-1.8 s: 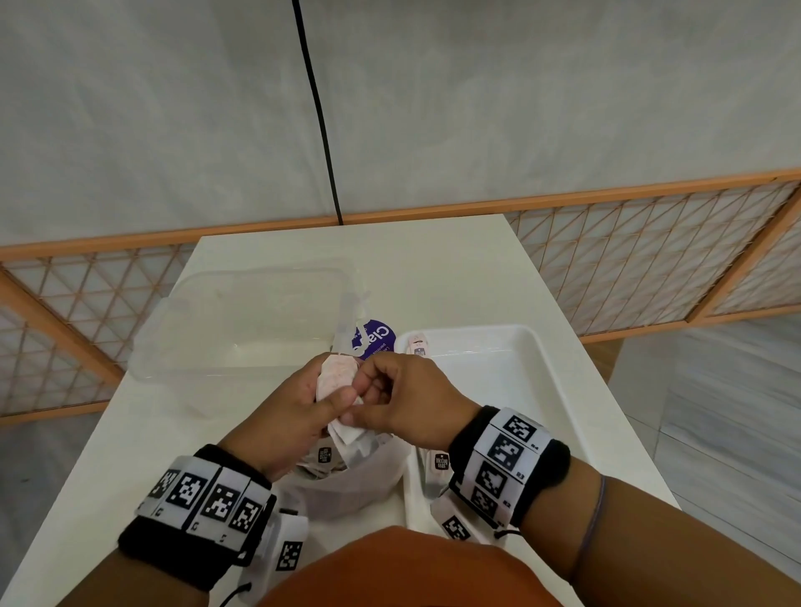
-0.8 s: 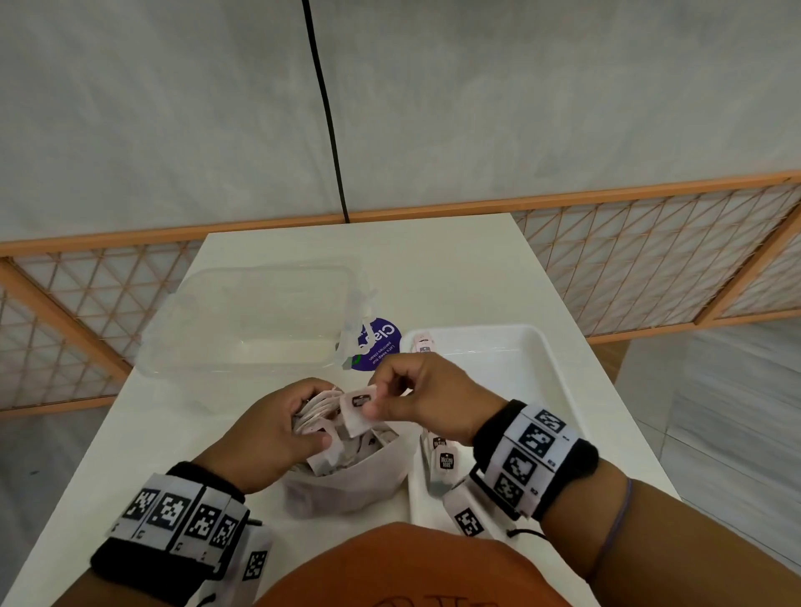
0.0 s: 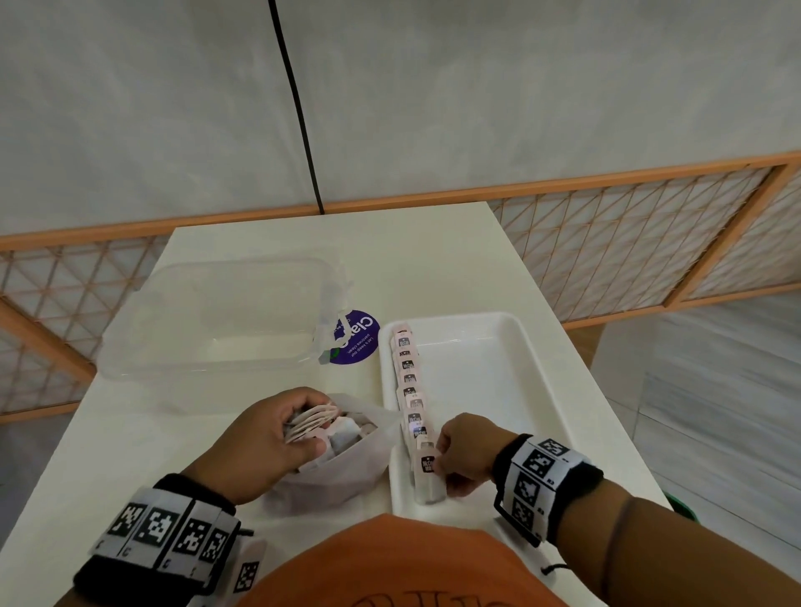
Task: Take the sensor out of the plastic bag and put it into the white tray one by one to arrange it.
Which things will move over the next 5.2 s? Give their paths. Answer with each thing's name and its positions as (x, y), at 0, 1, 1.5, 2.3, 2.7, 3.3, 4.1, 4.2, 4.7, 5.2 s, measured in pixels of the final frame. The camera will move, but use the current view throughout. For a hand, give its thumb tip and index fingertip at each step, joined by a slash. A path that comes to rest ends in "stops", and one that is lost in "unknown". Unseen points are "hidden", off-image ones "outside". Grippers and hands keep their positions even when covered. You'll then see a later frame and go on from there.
stack of pink sensors: (313, 426) (311, 416) (298, 416) (301, 401) (315, 376) (359, 383) (370, 401) (362, 400) stops
pink sensor packet: hidden (359, 406) (408, 384) (424, 403) (409, 373) (407, 391) (433, 487) (431, 486) (429, 486) (433, 492)
left hand: (328, 442)/(337, 415) (340, 433)/(339, 409) (319, 428)/(321, 413) (314, 394)/(338, 389) (336, 354)/(348, 367) (381, 374)/(407, 362) (390, 387)/(401, 392) (383, 387)/(392, 392) (377, 411)/(380, 385) (394, 416)/(386, 386)
right hand: (442, 469)/(443, 469) (363, 417)/(366, 408) (408, 402)/(408, 372) (422, 394)/(443, 397) (410, 360)/(434, 374) (398, 374)/(412, 352) (449, 486)/(455, 501) (447, 488)/(455, 497) (438, 494)/(449, 486) (393, 411)/(399, 398)

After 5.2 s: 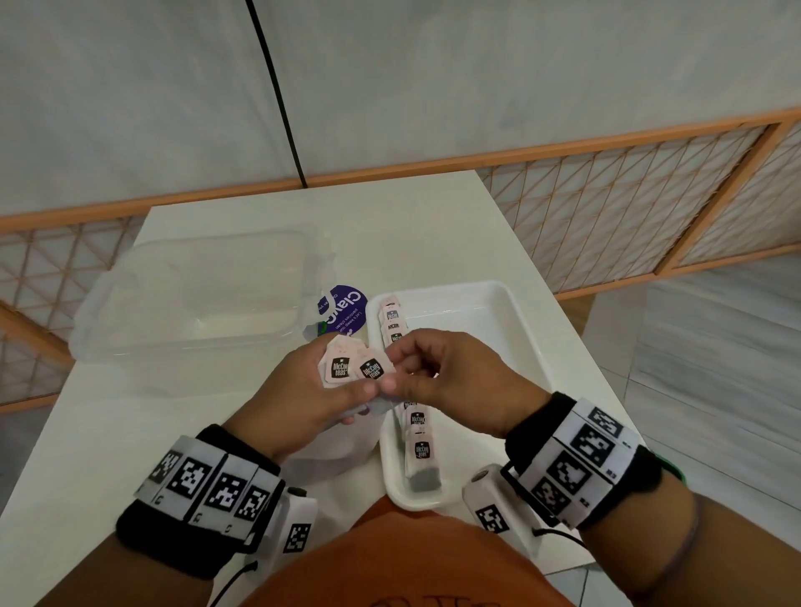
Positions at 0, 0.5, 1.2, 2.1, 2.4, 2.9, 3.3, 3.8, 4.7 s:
stack of pink sensors: (342, 370) (314, 372) (301, 383) (298, 379) (294, 379) (299, 387) (321, 346) (314, 332) (291, 350)
pink sensor packet: (373, 374) (425, 459) stops
pink sensor packet: hidden hidden hidden hidden hidden hidden (334, 347) (381, 309) (414, 308)
left hand: (380, 386)/(372, 357) (351, 381)/(345, 359) (335, 395)/(334, 371) (334, 389)/(331, 365) (331, 388)/(326, 368) (306, 400)/(323, 368) (336, 354)/(339, 327) (330, 322)/(338, 317) (313, 345)/(318, 338)
right hand: (378, 381)/(384, 368) (424, 463)/(455, 465) (419, 468)/(444, 468) (427, 425)/(444, 427) (430, 439)/(441, 445) (419, 402)/(427, 414) (357, 321)/(364, 333) (387, 313)/(388, 327) (422, 306)/(427, 309)

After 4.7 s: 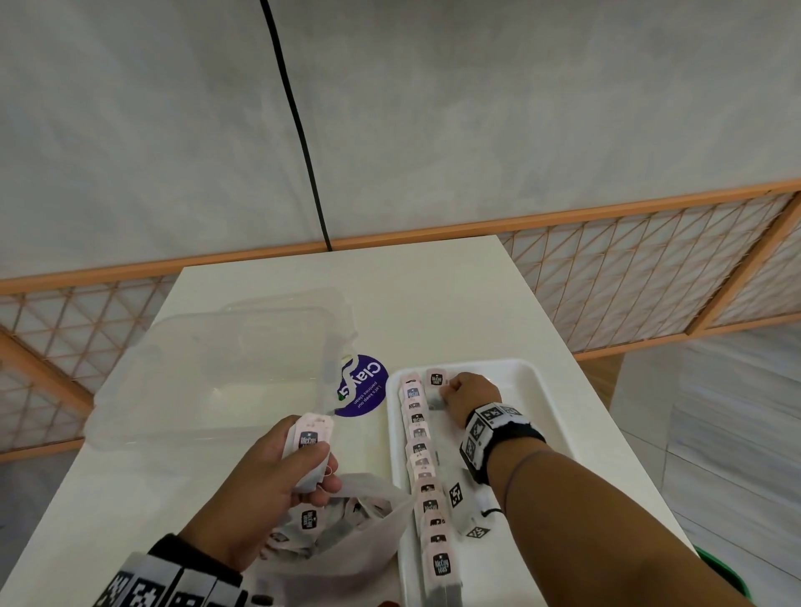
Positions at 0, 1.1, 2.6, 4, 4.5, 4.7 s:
translucent plastic bag: (340, 536) (340, 536) (340, 536) (331, 535) (324, 513) (325, 508)
stack of pink sensors: (308, 449) (325, 440) (435, 393) (437, 408) stops
left hand: (331, 443)/(337, 434) (324, 428)/(346, 424) (336, 446)/(339, 446) (355, 561)/(340, 469) (350, 541)/(352, 494) (348, 598)/(361, 550)
right hand: (445, 383)/(450, 386) (443, 389)/(450, 405) (438, 396)/(445, 414) (374, 532)/(367, 517) (395, 515)/(396, 507) (393, 520)/(394, 512)

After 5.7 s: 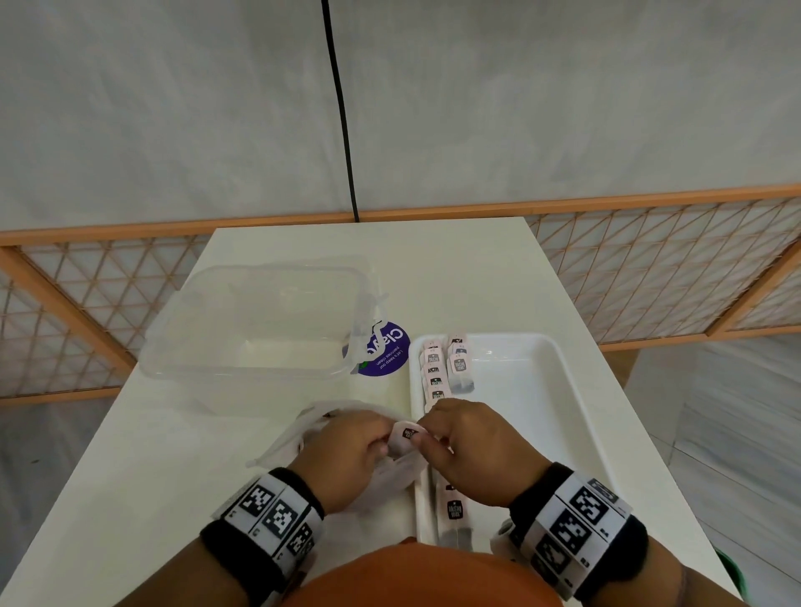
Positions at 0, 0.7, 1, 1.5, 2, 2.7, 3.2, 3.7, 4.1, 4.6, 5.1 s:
translucent plastic bag: (350, 456) (359, 448) (372, 464) stops
pink sensor packet: (404, 438) (471, 371) (475, 388) (463, 380) hidden hidden hidden hidden hidden hidden hidden
stack of pink sensors: hidden (383, 441) (372, 427) (353, 411) (373, 385) (369, 384) (366, 389) (366, 391) (366, 393) (365, 393) (369, 386)
pink sensor packet: hidden hidden hidden hidden (391, 384) (468, 386) (466, 393) (463, 397) (467, 397) (464, 393) hidden
pink sensor packet: hidden hidden hidden hidden hidden (387, 394) (383, 399) (383, 401) (384, 402) (382, 402) (411, 397)
left hand: (389, 442)/(408, 442) (396, 453)/(396, 454) (384, 429)/(381, 413) (359, 387)/(372, 384) (387, 366)/(401, 369) (384, 390)/(393, 367) (379, 396)/(390, 375) (380, 398)/(389, 377) (381, 400)/(392, 379) (380, 398)/(388, 379) (402, 395)/(404, 387)
right hand: (412, 432)/(420, 446) (485, 361)/(477, 374) (488, 376)/(484, 388) (472, 366)/(479, 375) (400, 369)/(419, 382) (480, 374)/(481, 393) (473, 376)/(484, 390) (459, 388)/(482, 385) (468, 403)/(478, 391) (463, 398)/(473, 391) (412, 400)/(425, 414)

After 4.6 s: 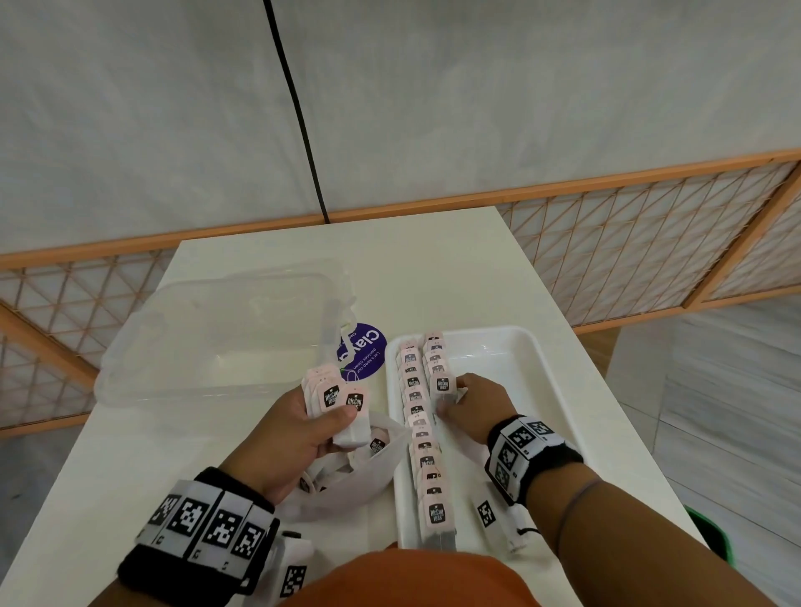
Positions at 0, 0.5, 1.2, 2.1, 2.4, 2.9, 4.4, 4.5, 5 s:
stack of pink sensors: (335, 403) (338, 396) (339, 396) (327, 399) (327, 400) (323, 405) (344, 417) stops
pink sensor packet: (354, 411) (382, 404) (444, 402) hidden hidden hidden hidden hidden hidden
pink sensor packet: hidden hidden hidden (434, 382) (455, 420) (448, 422) hidden hidden hidden
left hand: (351, 407)/(358, 386) (372, 402)/(375, 394) (350, 388)/(370, 394) (357, 394)/(362, 406) (355, 395)/(360, 406) (351, 402)/(356, 408) (352, 412)/(358, 398) (346, 406)/(357, 398) (346, 403)/(364, 400)
right hand: (442, 396)/(453, 388) (383, 406)/(397, 419) (452, 395)/(466, 407) (442, 384)/(447, 397) (466, 421)/(469, 433) (462, 422)/(464, 420) (468, 440)/(468, 452) (466, 440)/(467, 449) (465, 426)/(470, 427)

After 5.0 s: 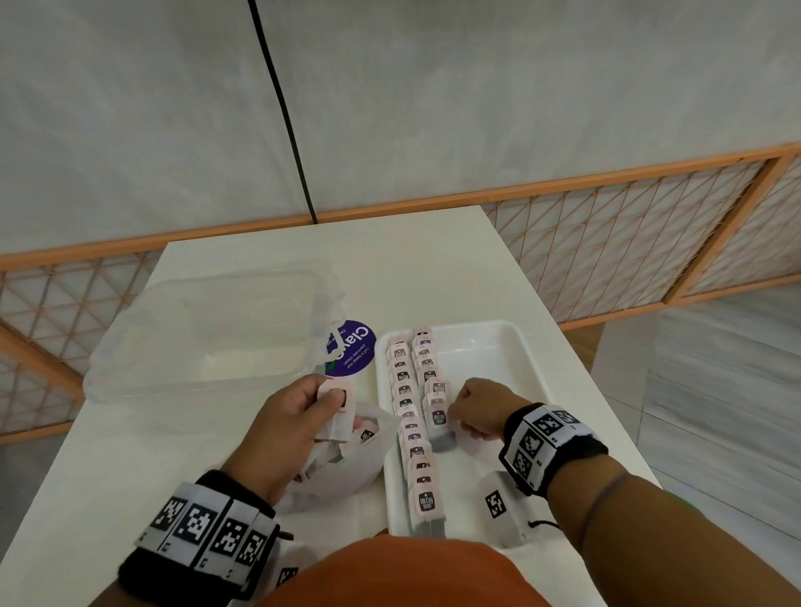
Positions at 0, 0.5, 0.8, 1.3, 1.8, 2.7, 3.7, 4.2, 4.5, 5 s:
translucent plastic bag: (340, 464) (340, 464) (340, 464) (340, 464) (340, 464) (340, 464) (340, 464) (340, 464) (325, 451) (322, 454)
stack of pink sensors: (335, 408) (378, 414) (443, 403) (446, 439) (446, 441) (443, 446) hidden hidden hidden hidden
pink sensor packet: hidden hidden hidden hidden hidden (338, 438) (456, 454) (451, 461) stops
left hand: (337, 393)/(354, 390) (368, 413)/(363, 409) (331, 389)/(338, 390) (333, 397)/(340, 400) (337, 417)/(344, 421) (345, 424)/(340, 423) (362, 429)/(363, 441) (352, 441)/(358, 412) (374, 433)/(371, 428) (371, 435)/(374, 428)
right hand: (454, 416)/(458, 417) (385, 406)/(388, 409) (455, 394)/(460, 406) (464, 443)/(460, 448) (456, 429)/(468, 443) (407, 398)/(414, 403) (482, 447)/(475, 462) (471, 457)/(476, 465) (455, 441)/(467, 447) (441, 433)/(454, 436)

